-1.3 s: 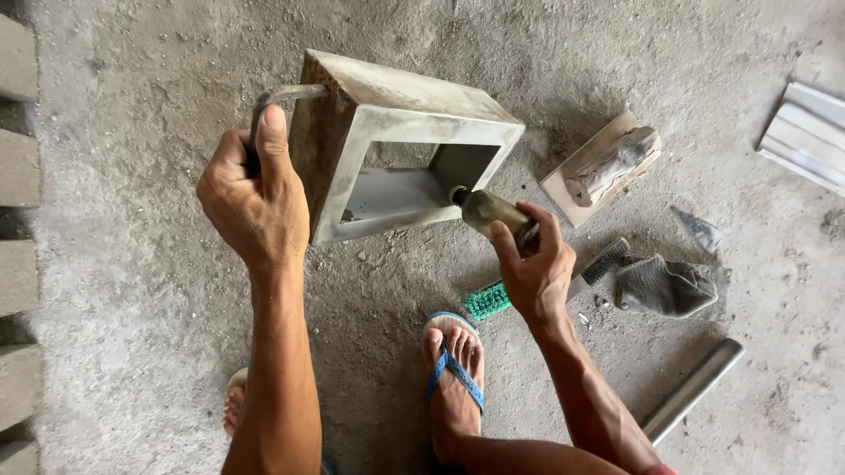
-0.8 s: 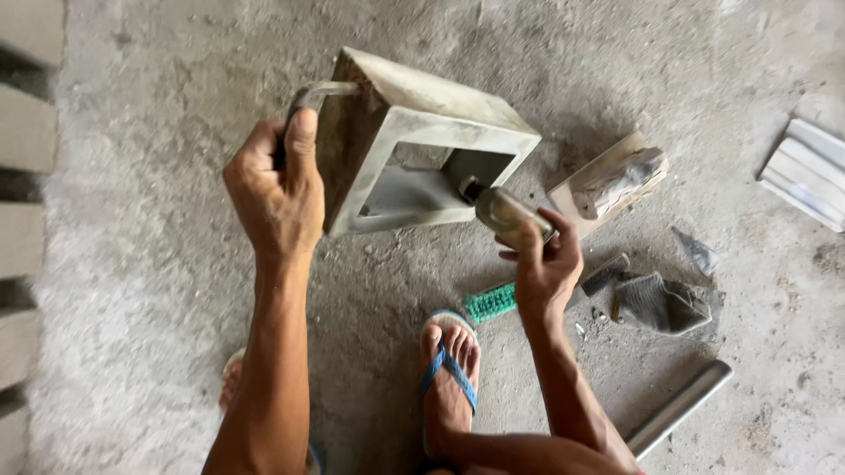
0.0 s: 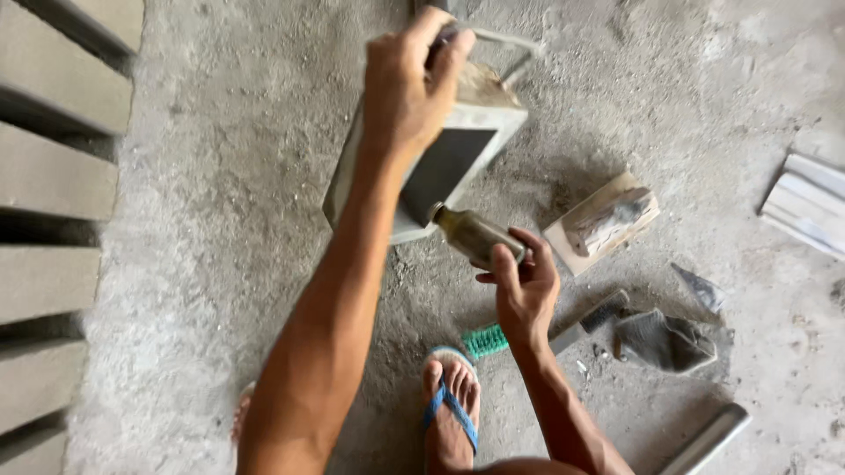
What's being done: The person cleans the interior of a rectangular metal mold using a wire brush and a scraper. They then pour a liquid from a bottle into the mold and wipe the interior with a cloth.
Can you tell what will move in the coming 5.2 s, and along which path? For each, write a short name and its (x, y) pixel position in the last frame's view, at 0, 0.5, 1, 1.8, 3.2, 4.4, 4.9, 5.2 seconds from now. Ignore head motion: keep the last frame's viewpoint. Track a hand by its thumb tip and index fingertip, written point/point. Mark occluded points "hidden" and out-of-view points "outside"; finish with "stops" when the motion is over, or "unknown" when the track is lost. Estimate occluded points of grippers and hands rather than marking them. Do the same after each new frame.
rectangular metal mold with handles: (433, 148) (416, 146) (401, 144) (293, 186) (341, 264) stops
small bottle of yellowish oil: (478, 236) (454, 224) (456, 232) (471, 215) stops
gray knit work glove: (664, 340) (664, 340) (664, 340) (664, 340) (664, 340) (509, 309) (498, 326) (512, 362)
right hand: (501, 253)/(510, 231) (459, 235)/(474, 219) (477, 238)/(476, 240) (419, 277)/(418, 277) (548, 370)/(558, 358) (557, 363)/(618, 332) (530, 378)/(551, 317) (570, 372)/(554, 369)

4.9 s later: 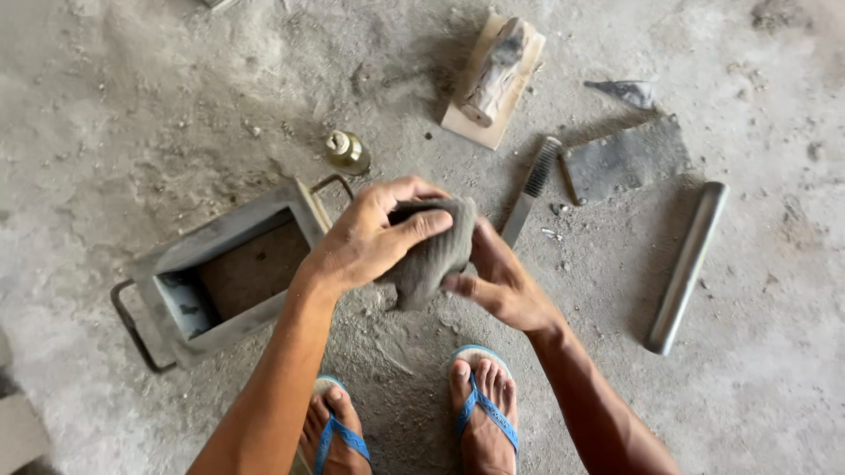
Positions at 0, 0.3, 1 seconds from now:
gray knit work glove: (430, 248) (468, 275) (465, 250)
left hand: (454, 209)/(457, 198) (453, 226)/(434, 207) (407, 237)/(435, 207)
right hand: (437, 280)/(436, 206) (485, 252)/(469, 258) (533, 227)/(510, 203)

